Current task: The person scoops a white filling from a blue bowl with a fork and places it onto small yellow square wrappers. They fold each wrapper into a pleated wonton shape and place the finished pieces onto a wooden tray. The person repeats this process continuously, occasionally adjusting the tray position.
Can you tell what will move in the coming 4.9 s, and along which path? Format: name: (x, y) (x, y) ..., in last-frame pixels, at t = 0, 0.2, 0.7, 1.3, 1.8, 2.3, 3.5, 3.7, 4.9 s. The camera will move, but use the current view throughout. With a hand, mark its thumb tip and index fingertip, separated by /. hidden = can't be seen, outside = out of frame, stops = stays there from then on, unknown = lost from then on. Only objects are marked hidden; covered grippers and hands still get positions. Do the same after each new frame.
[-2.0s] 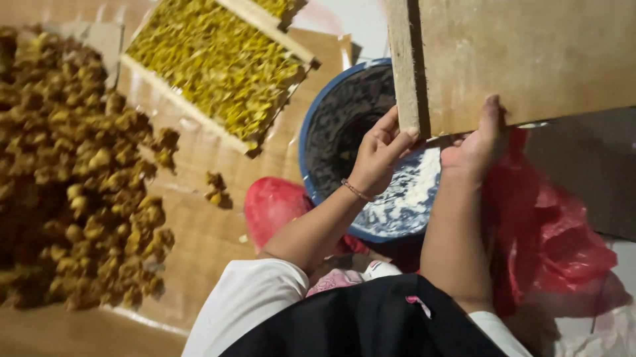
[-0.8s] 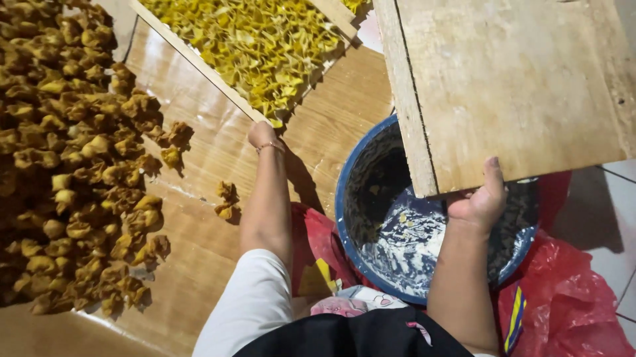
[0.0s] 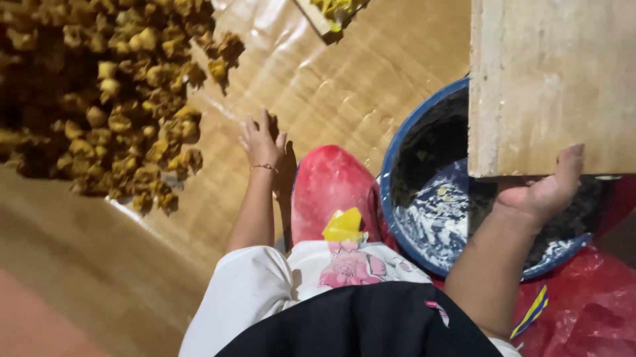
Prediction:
empty wooden tray: (576, 74) (550, 92) (524, 130) (391, 154) (289, 145) (234, 134) (280, 134) (282, 131) (159, 162)
metal fork: hidden hidden hidden hidden (490, 210) (436, 219) (429, 217) (428, 211) (431, 218)
left hand: (284, 135)/(262, 108) (275, 143)/(268, 121) (178, 155)/(140, 143) (168, 129)/(187, 118) (188, 212)/(182, 205) (173, 212)/(165, 208) (248, 205)/(242, 208) (250, 207)/(243, 210) (87, 240)/(81, 253)
right hand: (577, 146)/(580, 120) (559, 163)/(566, 131) (535, 196)/(550, 167) (496, 226)/(499, 197) (460, 200)/(446, 225) (411, 227)/(413, 231) (403, 230)/(410, 220) (402, 227)/(409, 218) (404, 228)/(412, 224)

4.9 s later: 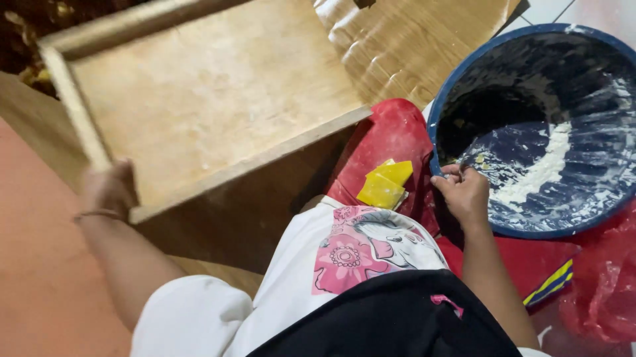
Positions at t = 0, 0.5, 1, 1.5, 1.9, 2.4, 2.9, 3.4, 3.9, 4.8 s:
empty wooden tray: (204, 94) (317, 116) (346, 89) (340, 89) (324, 80) (339, 76) (356, 75) stops
metal fork: (464, 167) (465, 157) (466, 161) (463, 159) (465, 154) (453, 147) (481, 160) (462, 171) (460, 171) (501, 179)
yellow wonton wrapper: hidden hidden hidden hidden hidden hidden (381, 187) (383, 184) (386, 181) (394, 151)
left hand: (128, 160)/(121, 170) (240, 179)/(231, 182) (288, 176)/(288, 178) (296, 168)/(288, 173) (291, 149)/(273, 160) (306, 146)/(303, 156) (344, 139)/(345, 139) (383, 209)/(384, 208) (388, 201)/(393, 196) (374, 128)/(368, 160)
right hand: (435, 178)/(443, 175) (437, 179)/(448, 173) (436, 176)/(443, 170) (432, 171)/(441, 165) (437, 168)/(445, 161) (422, 163)/(429, 155) (476, 175)/(484, 165) (467, 190)/(466, 178) (464, 190)/(462, 176) (510, 190)/(506, 184)

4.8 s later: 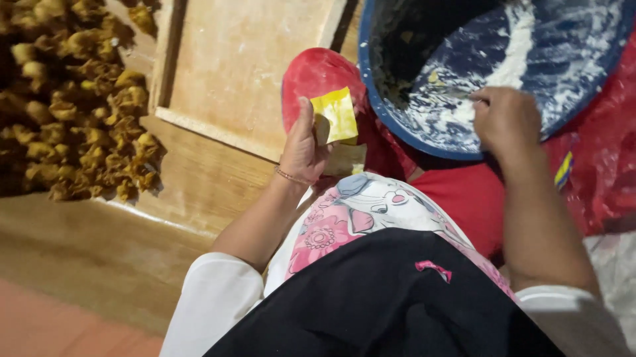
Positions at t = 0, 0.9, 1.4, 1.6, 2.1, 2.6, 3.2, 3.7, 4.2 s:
metal fork: (465, 95) (475, 114) (444, 85) (431, 83) (459, 89) (490, 86) (489, 90) (474, 83) (460, 86)
yellow wonton wrapper: (334, 116) (390, 111) (378, 80) (400, 77) (390, 69) (434, 81) (437, 91) (423, 99) (282, 99)
left hand: (302, 99)/(310, 135) (381, 101)/(380, 119) (365, 76)/(371, 77) (382, 65)/(391, 72) (370, 58)/(381, 69) (414, 91)/(418, 71) (435, 96)/(438, 88) (423, 108)/(442, 82) (282, 96)/(283, 95)
right hand: (478, 104)/(472, 98) (497, 120)/(492, 119) (459, 99)/(455, 92) (441, 96)/(441, 87) (447, 96)/(450, 92) (445, 88)/(453, 85) (442, 89)/(462, 82) (438, 95)/(455, 77) (422, 91)/(442, 79)

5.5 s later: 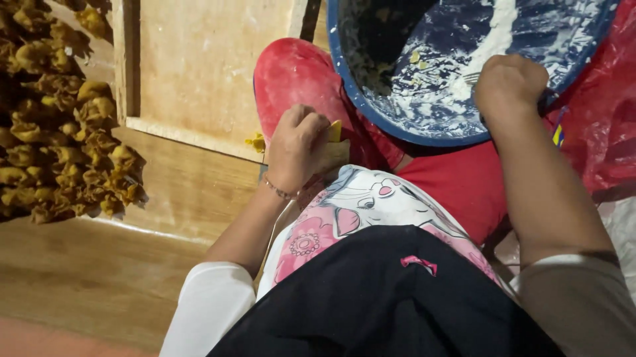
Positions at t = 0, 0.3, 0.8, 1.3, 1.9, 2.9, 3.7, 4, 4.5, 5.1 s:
metal fork: (474, 78) (474, 77) (433, 79) (374, 97) (414, 79) (423, 60) (416, 56) (417, 58) (472, 73) (478, 71)
yellow wonton wrapper: (333, 132) (321, 131) (307, 111) (344, 91) (364, 90) (373, 89) (232, 130) (248, 136) stops
left hand: (331, 130)/(323, 125) (323, 137)/(319, 137) (301, 110)/(290, 83) (318, 82)/(332, 77) (359, 125)/(354, 67) (378, 98)/(381, 57) (231, 127)/(231, 138) (241, 145)/(247, 142) (322, 120)/(311, 107) (297, 112)/(295, 110)
right hand: (492, 92)/(497, 79) (497, 87)/(497, 76) (448, 86)/(447, 84) (386, 105)/(387, 98) (384, 87)/(387, 83) (389, 83)/(402, 58) (400, 74)/(405, 57) (405, 75)/(408, 59) (496, 85)/(485, 78) (509, 76)/(502, 68)

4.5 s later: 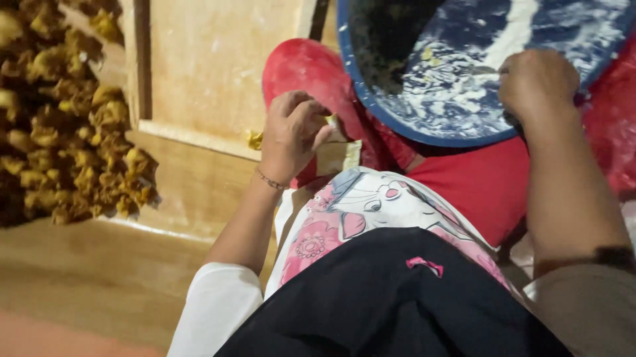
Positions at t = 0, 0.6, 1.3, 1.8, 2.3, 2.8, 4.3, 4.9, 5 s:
metal fork: (489, 70) (496, 68) (478, 85) (405, 81) (426, 69) (471, 79) (451, 53) (441, 43) (449, 48)
yellow wonton wrapper: (330, 127) (315, 126) (331, 103) (377, 75) (369, 65) (399, 82) (252, 102) (244, 135) (246, 135)
left hand: (333, 124)/(322, 110) (308, 115)/(305, 113) (325, 85)/(333, 72) (359, 63)/(367, 64) (339, 57)/(353, 54) (380, 97)/(383, 79) (251, 104)/(249, 105) (236, 144)/(245, 148) (234, 143)/(241, 148)
right hand: (515, 83)/(503, 75) (528, 73)/(521, 65) (485, 85)/(487, 82) (415, 90)/(416, 81) (413, 89)/(421, 75) (414, 84)/(422, 79) (414, 66)/(431, 47) (432, 65)/(431, 50) (444, 62)/(440, 52)

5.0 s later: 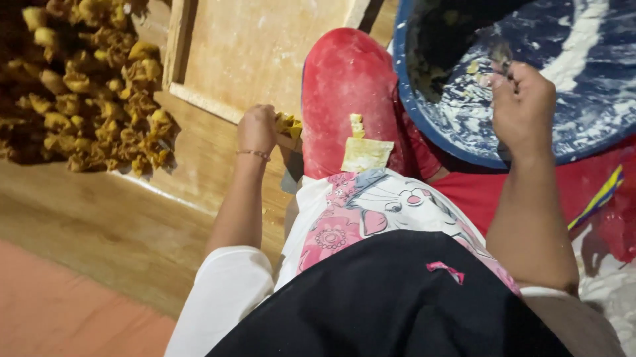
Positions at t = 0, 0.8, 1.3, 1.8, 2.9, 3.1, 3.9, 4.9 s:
metal fork: (505, 63) hidden hidden (519, 65) (507, 91) (486, 100) (418, 109) (416, 136)
yellow wonton wrapper: (367, 155) (370, 153) (371, 152) (381, 97) (467, 83) (433, 84) (376, 79) (382, 116)
left hand: (262, 122)/(268, 128) (375, 171)/(377, 168) (375, 170)/(379, 168) (368, 92)/(375, 95) (475, 97)/(475, 92) (428, 89)/(431, 88) (366, 81)/(377, 75) (385, 102)/(391, 119)
right hand: (496, 77)/(494, 66) (575, 110)/(590, 85) (574, 112)/(579, 92) (528, 81)/(526, 79) (478, 94)/(483, 105) (457, 103)/(461, 112) (436, 120)/(427, 101) (437, 128)/(428, 124)

